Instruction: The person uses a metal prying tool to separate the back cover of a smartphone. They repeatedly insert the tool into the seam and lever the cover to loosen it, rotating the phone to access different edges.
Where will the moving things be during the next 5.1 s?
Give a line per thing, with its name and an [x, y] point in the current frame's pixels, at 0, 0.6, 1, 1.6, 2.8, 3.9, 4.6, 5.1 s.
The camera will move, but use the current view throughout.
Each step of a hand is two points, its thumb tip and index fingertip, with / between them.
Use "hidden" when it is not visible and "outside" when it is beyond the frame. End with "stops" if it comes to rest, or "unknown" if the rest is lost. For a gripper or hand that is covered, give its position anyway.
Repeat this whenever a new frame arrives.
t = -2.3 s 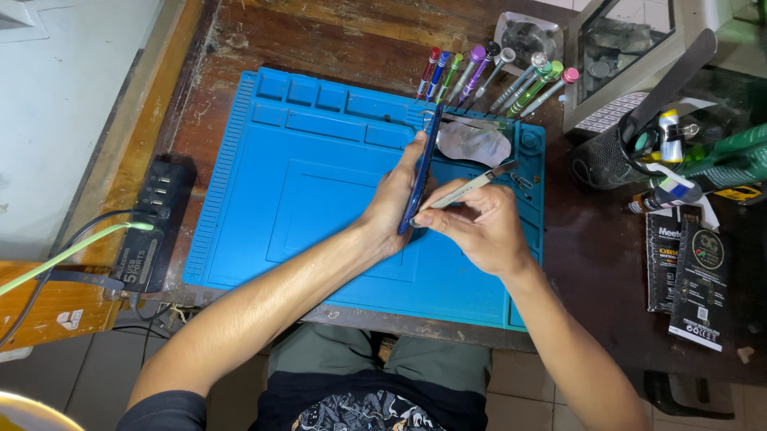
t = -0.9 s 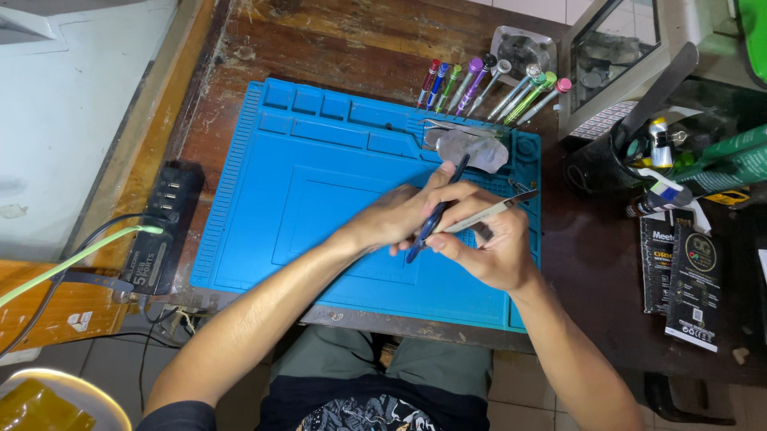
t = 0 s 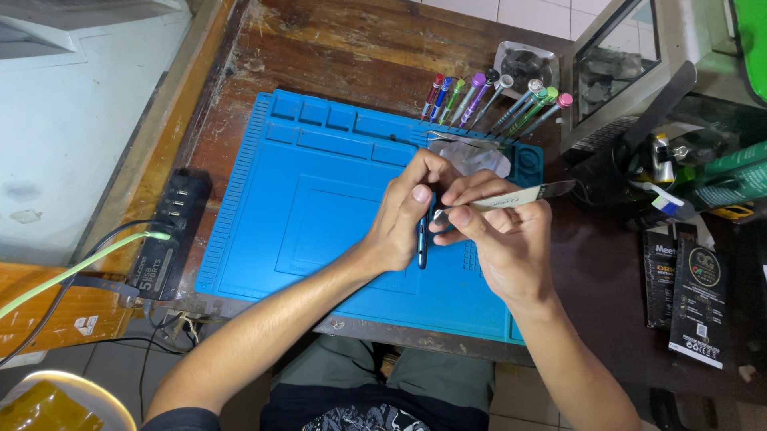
blue smartphone: [427, 225] [416, 239] [418, 241] [425, 233] [434, 228] [431, 224] [429, 218] [431, 226]
flat metal prying tool: [506, 200] [483, 209] [478, 216] [477, 215] [494, 219] [491, 215] [494, 214] [498, 205]
left hand: [424, 190]/[456, 186] [423, 184]/[432, 214] [422, 185]/[433, 219] [425, 178]/[440, 220] [437, 171]/[448, 216] [431, 163]/[446, 214] [423, 169]/[447, 213] [436, 151]/[452, 210]
right hand: [449, 210]/[450, 212] [453, 236]/[448, 232] [442, 240]/[441, 230] [441, 233]/[438, 229] [456, 231]/[455, 226] [445, 230]/[449, 223] [446, 241]/[442, 235] [455, 218]/[457, 213]

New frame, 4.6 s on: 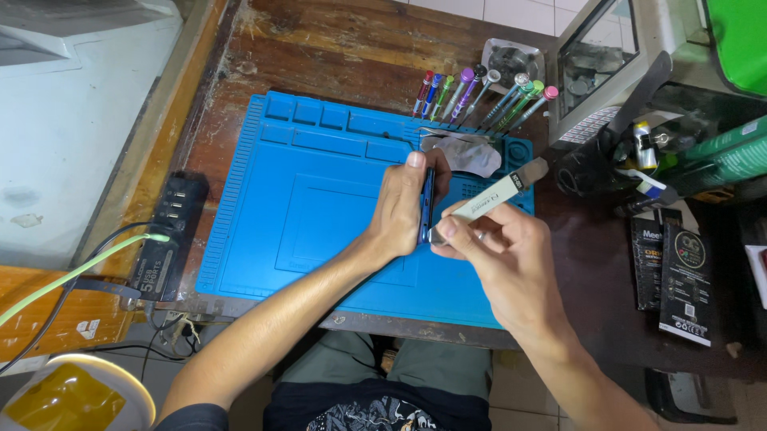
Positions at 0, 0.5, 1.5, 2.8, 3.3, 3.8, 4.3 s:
flat metal prying tool: [489, 200] [492, 192] [497, 194] [503, 179] stops
left hand: [419, 158]/[443, 201] [431, 142]/[448, 199] [425, 142]/[438, 201] [431, 135]/[439, 191] stops
right hand: [443, 228]/[439, 223] [451, 206]/[453, 201] [441, 211]/[443, 210] [446, 197]/[446, 196] [452, 194]/[456, 192] stops

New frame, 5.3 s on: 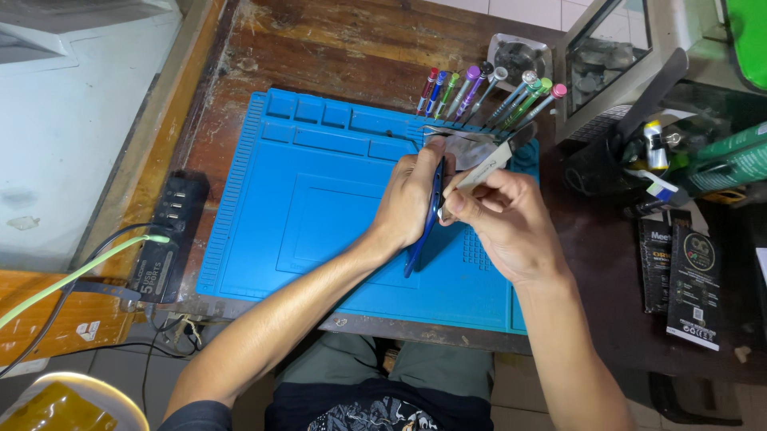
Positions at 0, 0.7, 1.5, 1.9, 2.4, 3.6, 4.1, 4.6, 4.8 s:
flat metal prying tool: [482, 172] [521, 185] [517, 173] [510, 175] [510, 174] [510, 197] [500, 193] [496, 198] [530, 191]
left hand: [442, 138]/[446, 196] [457, 147]/[465, 197] [441, 142]/[453, 200] [434, 145]/[446, 198] [431, 143]/[446, 197] [436, 147]/[453, 199] [434, 150]/[452, 200] [437, 146]/[450, 198] [445, 153]/[454, 203]
right hand: [442, 195]/[442, 193] [464, 198]/[465, 198] [463, 195]/[461, 198] [455, 194]/[454, 196] [453, 190]/[452, 192] [454, 206]/[454, 208] [448, 206]/[447, 205] [445, 213]/[446, 215] [481, 210]/[476, 206]

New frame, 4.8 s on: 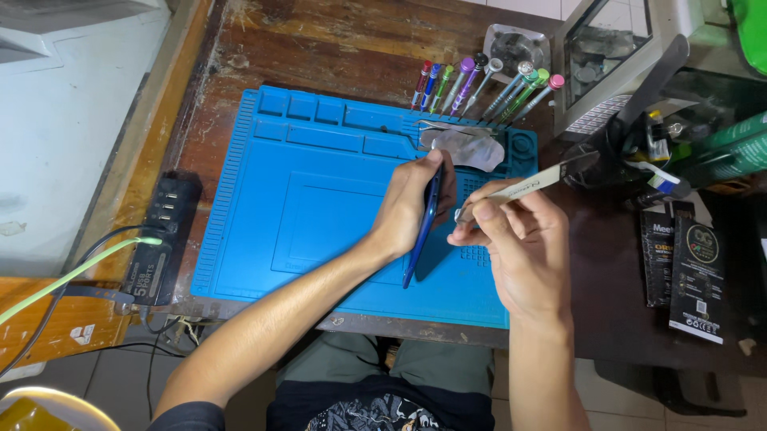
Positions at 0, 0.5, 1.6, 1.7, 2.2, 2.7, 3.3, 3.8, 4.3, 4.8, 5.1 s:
blue smartphone: [425, 224] [427, 237] [436, 242] [439, 240] [438, 242] [437, 242] [442, 245] [438, 241] [434, 241] [431, 235] [425, 235]
flat metal prying tool: [527, 186] [500, 212] [506, 224] [493, 225] [505, 231] [509, 230] [495, 229] [516, 237] [507, 226] [516, 219] [474, 198]
left hand: [440, 147]/[451, 198] [436, 167]/[451, 206] [441, 183]/[453, 219] [437, 187]/[454, 218] [437, 190]/[452, 220] [438, 188]/[451, 222] [444, 198]/[453, 229] [437, 190]/[449, 225] [435, 179]/[449, 218] [432, 167]/[449, 211] [428, 168]/[441, 215]
right hand: [478, 206]/[472, 202] [466, 231]/[462, 218] [469, 245]/[466, 233] [463, 250]/[455, 242] [466, 253]/[460, 245] [468, 252]/[462, 246] [470, 249]/[464, 243] [464, 255]/[464, 247] [467, 245]/[466, 233] [464, 238]/[470, 224] [444, 232]/[440, 222]

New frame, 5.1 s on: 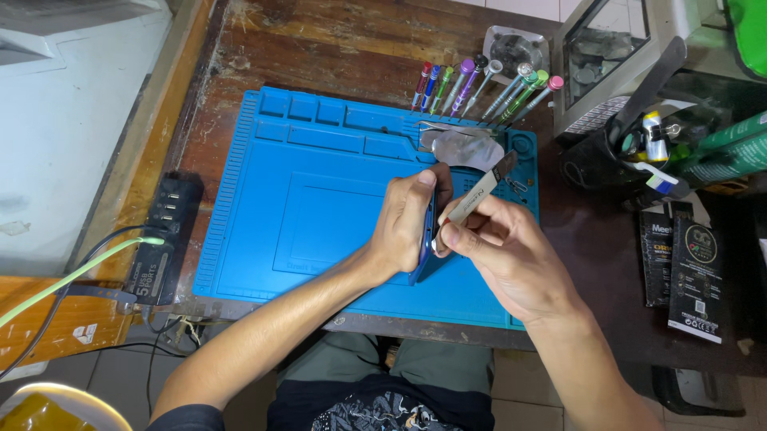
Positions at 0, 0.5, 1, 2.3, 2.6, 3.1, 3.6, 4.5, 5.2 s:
flat metal prying tool: [475, 199] [516, 211] [509, 201] [513, 211] [519, 218] [517, 209] [499, 184] [496, 183] [504, 208]
left hand: [430, 170]/[442, 216] [433, 161]/[446, 205] [430, 160]/[447, 206] [428, 157]/[447, 205] [427, 157]/[447, 204] [426, 156]/[446, 204] [422, 155]/[443, 203] [417, 155]/[433, 201] [414, 154]/[439, 205]
right hand: [445, 233]/[441, 222] [463, 228]/[466, 217] [459, 226]/[463, 215] [461, 221]/[462, 220] [456, 224]/[458, 220] [464, 220]/[475, 209] [450, 213]/[452, 200] [442, 207]/[450, 196] [448, 217]/[459, 205]

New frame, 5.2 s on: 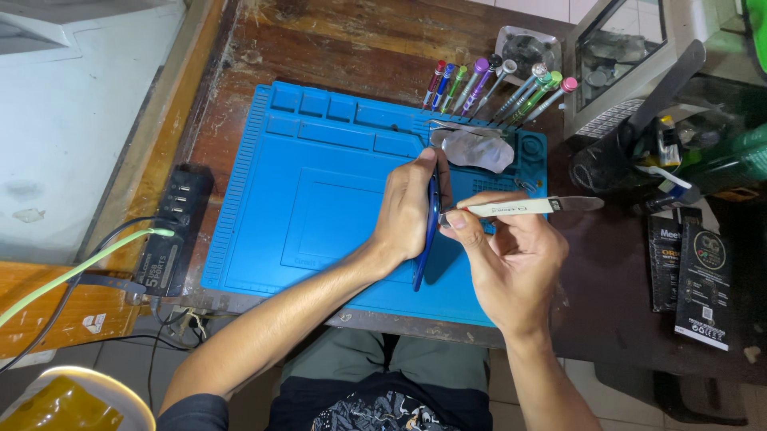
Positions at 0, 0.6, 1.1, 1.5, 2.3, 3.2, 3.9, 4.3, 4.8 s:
blue smartphone: [430, 226] [433, 220] [461, 240] [492, 245] [449, 251] [434, 223] [428, 255] stops
flat metal prying tool: [518, 207] [517, 189] [519, 208] [519, 244] [534, 276] [515, 223] [501, 209] [491, 243] [489, 248]
left hand: [428, 151]/[450, 203] [426, 149]/[447, 193] [476, 222]/[473, 206] [478, 240]/[492, 231] [471, 252]/[458, 221] [435, 166]/[435, 184] [454, 202]/[449, 239] [446, 203]/[442, 244] [445, 204]/[441, 242]
right hand: [461, 216]/[472, 204] [455, 220]/[461, 208] [486, 232]/[559, 168] [502, 249]/[500, 219] [516, 270]/[504, 296] [517, 225]/[527, 194] [478, 224]/[473, 227] [467, 269]/[466, 252] [463, 264]/[463, 252]

